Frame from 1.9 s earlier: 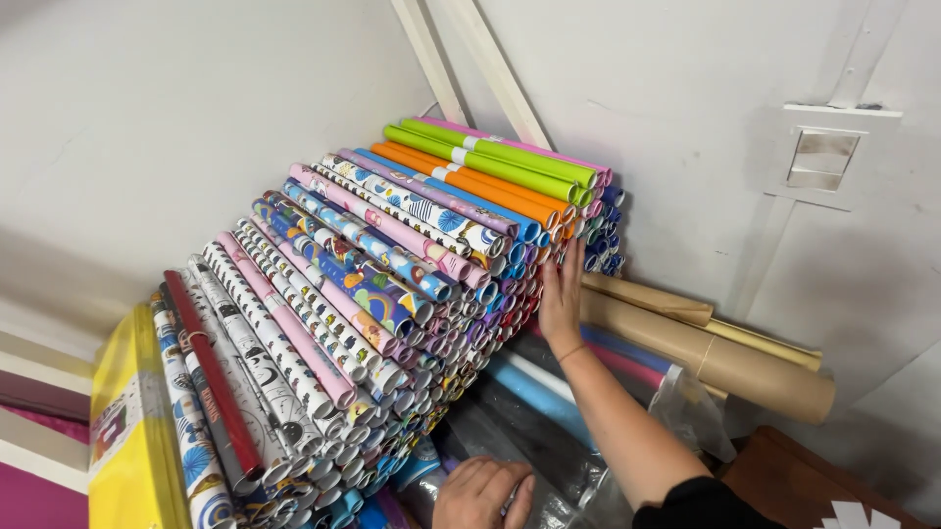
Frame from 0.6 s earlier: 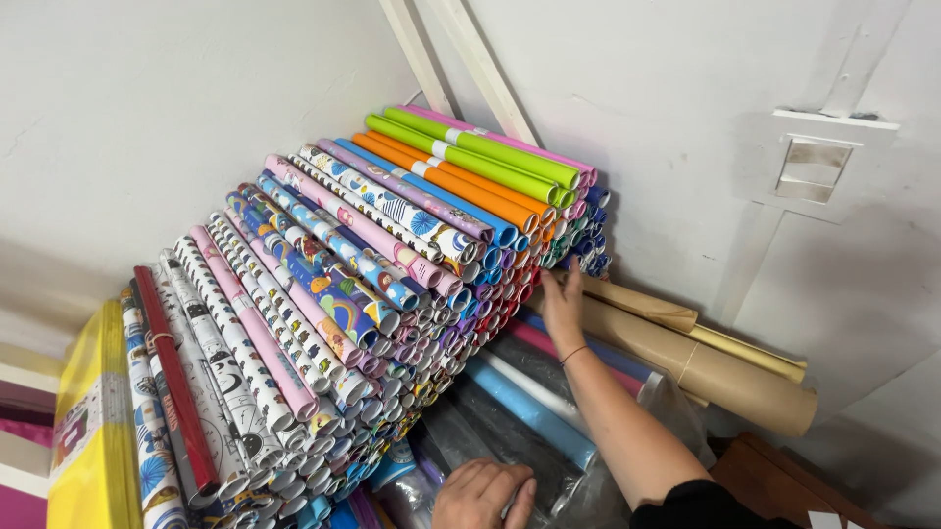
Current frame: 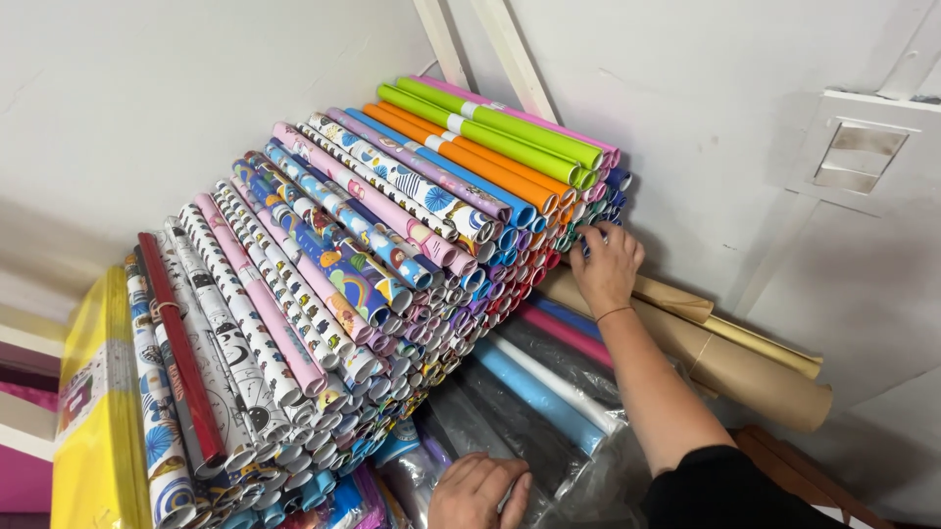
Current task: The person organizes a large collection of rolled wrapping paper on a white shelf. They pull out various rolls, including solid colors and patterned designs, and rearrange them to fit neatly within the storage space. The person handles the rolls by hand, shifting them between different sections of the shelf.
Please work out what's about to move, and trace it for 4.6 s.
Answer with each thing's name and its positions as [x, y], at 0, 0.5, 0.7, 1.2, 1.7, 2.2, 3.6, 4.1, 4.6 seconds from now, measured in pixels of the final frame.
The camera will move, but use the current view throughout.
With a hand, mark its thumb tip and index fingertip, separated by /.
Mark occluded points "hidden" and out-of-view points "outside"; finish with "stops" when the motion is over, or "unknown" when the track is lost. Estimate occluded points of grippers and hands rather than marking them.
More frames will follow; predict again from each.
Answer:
lime green paper roll with white band: [493, 118] [493, 118] [493, 118] [493, 118] [493, 118] [493, 118] [493, 118] [485, 115] [499, 99]
left hand: [526, 473]/[523, 468] [526, 476]/[521, 472] [528, 479]/[524, 474] [530, 482]/[525, 478] [533, 484]/[527, 480] [525, 487]/[522, 482] [540, 488]/[536, 481] stops
right hand: [579, 247]/[579, 231] [578, 245]/[578, 221] [585, 235]/[582, 219] [585, 243]/[577, 228] [576, 246]/[578, 223] [584, 248]/[577, 226] [576, 180]/[584, 153] [557, 165]/[572, 162] [583, 123]/[584, 93]

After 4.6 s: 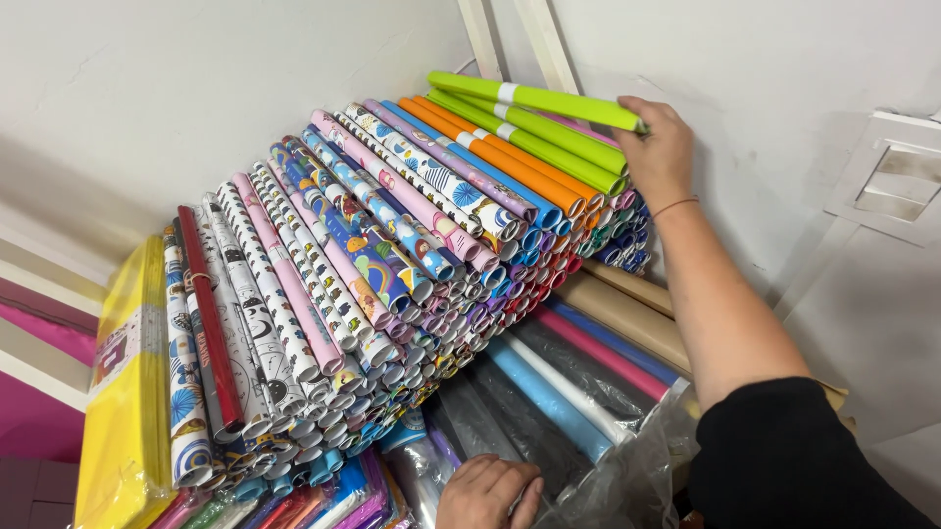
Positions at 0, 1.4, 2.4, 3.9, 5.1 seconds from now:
blue paper roll with white band: hidden hidden [483, 264] [535, 317] [770, 140]
left hand: [539, 479]/[534, 470] [535, 489]/[530, 481] [467, 235]/[461, 231] [502, 287]/[511, 268] [525, 253]/[516, 242]
right hand: [614, 127]/[618, 97] [538, 240]/[542, 219] [490, 274]/[496, 264] [538, 338]/[533, 316] outside

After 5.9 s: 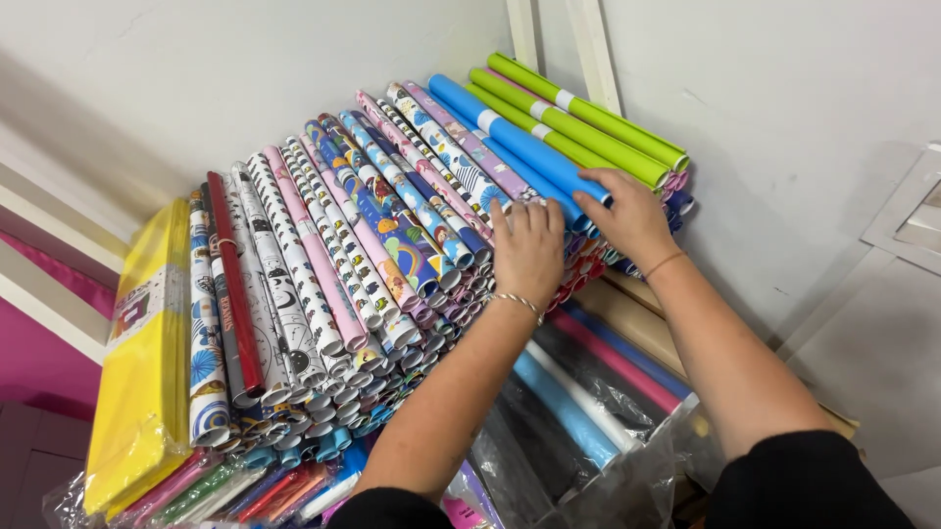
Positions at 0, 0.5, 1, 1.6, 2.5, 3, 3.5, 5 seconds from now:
slim blue paper roll: hidden [522, 281] [522, 281] [519, 281] [560, 323] [707, 431] [715, 380] [518, 130]
left hand: [554, 225]/[549, 201] [585, 398]/[574, 373] [542, 399]/[529, 389] [526, 376]/[525, 364] [514, 330]/[522, 303] [596, 351]/[620, 334] [694, 357]/[711, 349] [556, 446]/[551, 429]
right hand: [574, 193]/[579, 170] [559, 189]/[555, 183] [544, 264]/[544, 230] [530, 291]/[526, 276] [617, 364]/[603, 348] [869, 492]/[856, 458] outside/[914, 458] [597, 166]/[587, 165]

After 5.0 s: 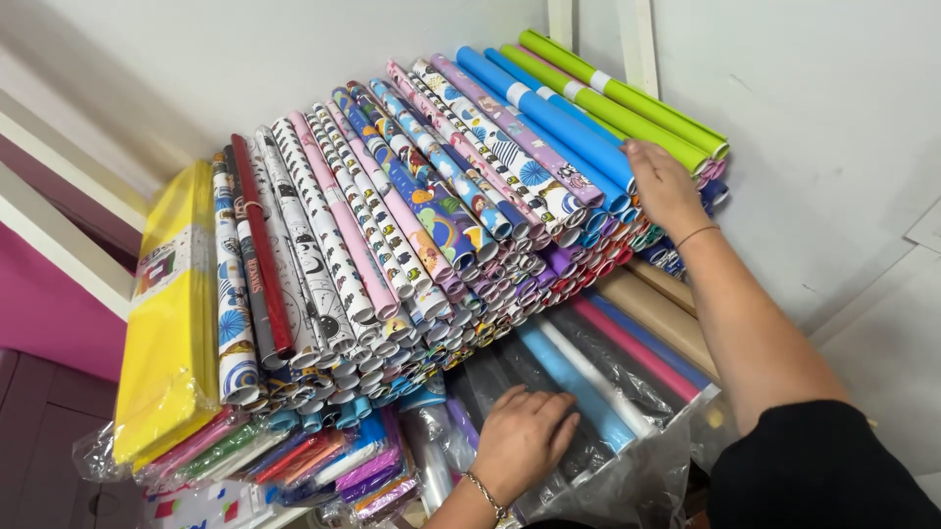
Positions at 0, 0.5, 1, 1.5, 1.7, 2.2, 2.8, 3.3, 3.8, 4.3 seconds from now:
white paper roll with blue circle pattern: [493, 138] [493, 138] [493, 138] [493, 138] [493, 138] [493, 138] [493, 138] [488, 124] [482, 121] [489, 132]
left hand: [577, 418]/[572, 402] [567, 412]/[563, 398] [558, 404]/[551, 392] [558, 404]/[552, 392] [560, 403]/[554, 392] [480, 184]/[454, 171] [512, 187]/[492, 162] [478, 207]/[477, 191] [495, 251]/[496, 216] [527, 357]/[526, 348]
right hand: [637, 142]/[622, 143] [632, 232]/[629, 227] [553, 280]/[552, 271] [553, 275]/[541, 259] [559, 279]/[550, 254] [579, 246]/[573, 227] [628, 171]/[637, 150] [523, 208]/[521, 174] [541, 193]/[527, 162] [664, 269]/[652, 264]

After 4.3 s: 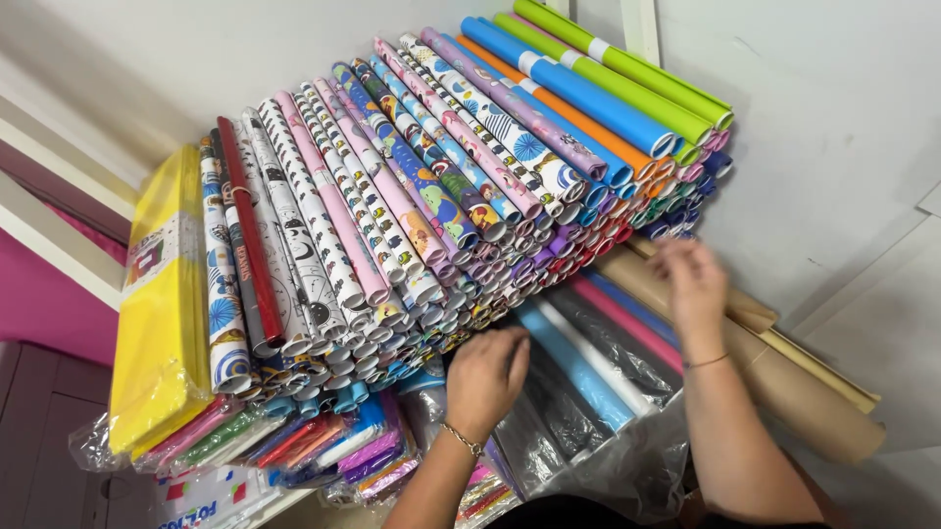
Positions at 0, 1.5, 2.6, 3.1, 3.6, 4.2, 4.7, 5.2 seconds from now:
purple paper roll with white band: hidden [525, 270] [568, 307] [579, 333] [593, 345] [663, 410] [704, 436] [765, 308]
left hand: [525, 342]/[524, 334] [484, 423]/[485, 418] [520, 363]/[519, 345] [533, 304]/[532, 296] [521, 299]/[530, 282] [575, 322]/[547, 307] [664, 392]/[655, 379] [532, 339]/[559, 304]
right hand: [666, 249]/[654, 245] [531, 270]/[538, 261] [626, 359]/[636, 358] [660, 403]/[654, 399] [621, 392]/[608, 364] outside outside [766, 463]/[764, 446]

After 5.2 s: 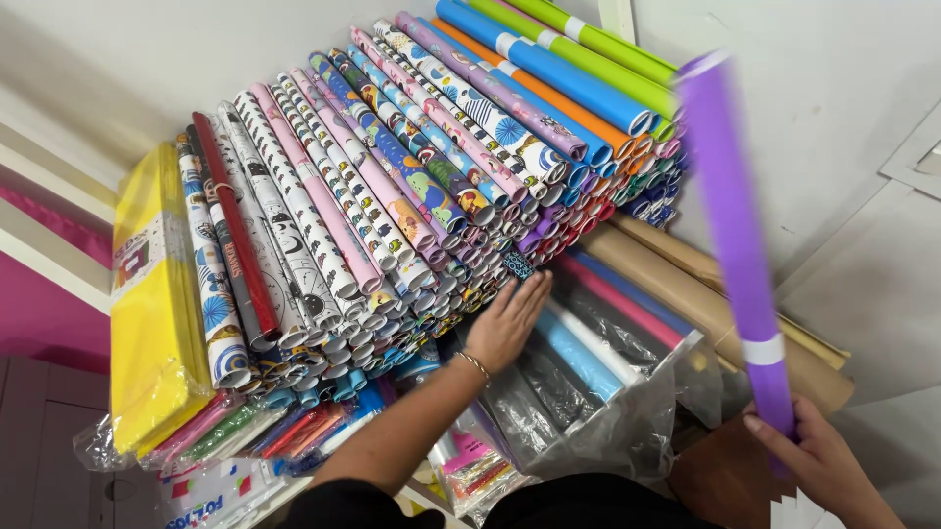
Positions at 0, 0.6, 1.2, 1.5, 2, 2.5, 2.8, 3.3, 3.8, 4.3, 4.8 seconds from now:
purple paper roll with white band: [748, 279] [733, 249] [704, 237] [693, 241] [676, 264] [670, 305] [649, 264] [561, 184] [563, 201] hidden hidden
lilac cartoon-print paper roll: [487, 81] [487, 81] [487, 81] [487, 81] [481, 81] [470, 70] [460, 74] [458, 60] [472, 64] [527, 65] [527, 65]
white paper roll with blue circle pattern: [468, 96] [468, 96] [452, 94] [460, 99] [450, 97] [433, 89] [423, 93] [417, 84] [434, 86] [464, 106] [464, 106]
left hand: [527, 320]/[552, 285] [571, 293]/[595, 257] [542, 188]/[551, 170] [587, 189]/[589, 179] [558, 185]/[577, 164] [546, 152]/[538, 157] [534, 156]/[524, 159] [524, 137]/[517, 135] [557, 153]/[554, 148] [555, 288]/[548, 274] [552, 354]/[552, 350]
right hand: [753, 425]/[751, 409] [727, 389]/[739, 360] [721, 376]/[717, 348] [701, 384]/[709, 351] [716, 414]/[730, 365] [762, 432]/[766, 377] [745, 382]/[730, 311] [581, 230]/[569, 192] [553, 223]/[559, 200] [567, 203]/[569, 178] [555, 240]/[575, 184]

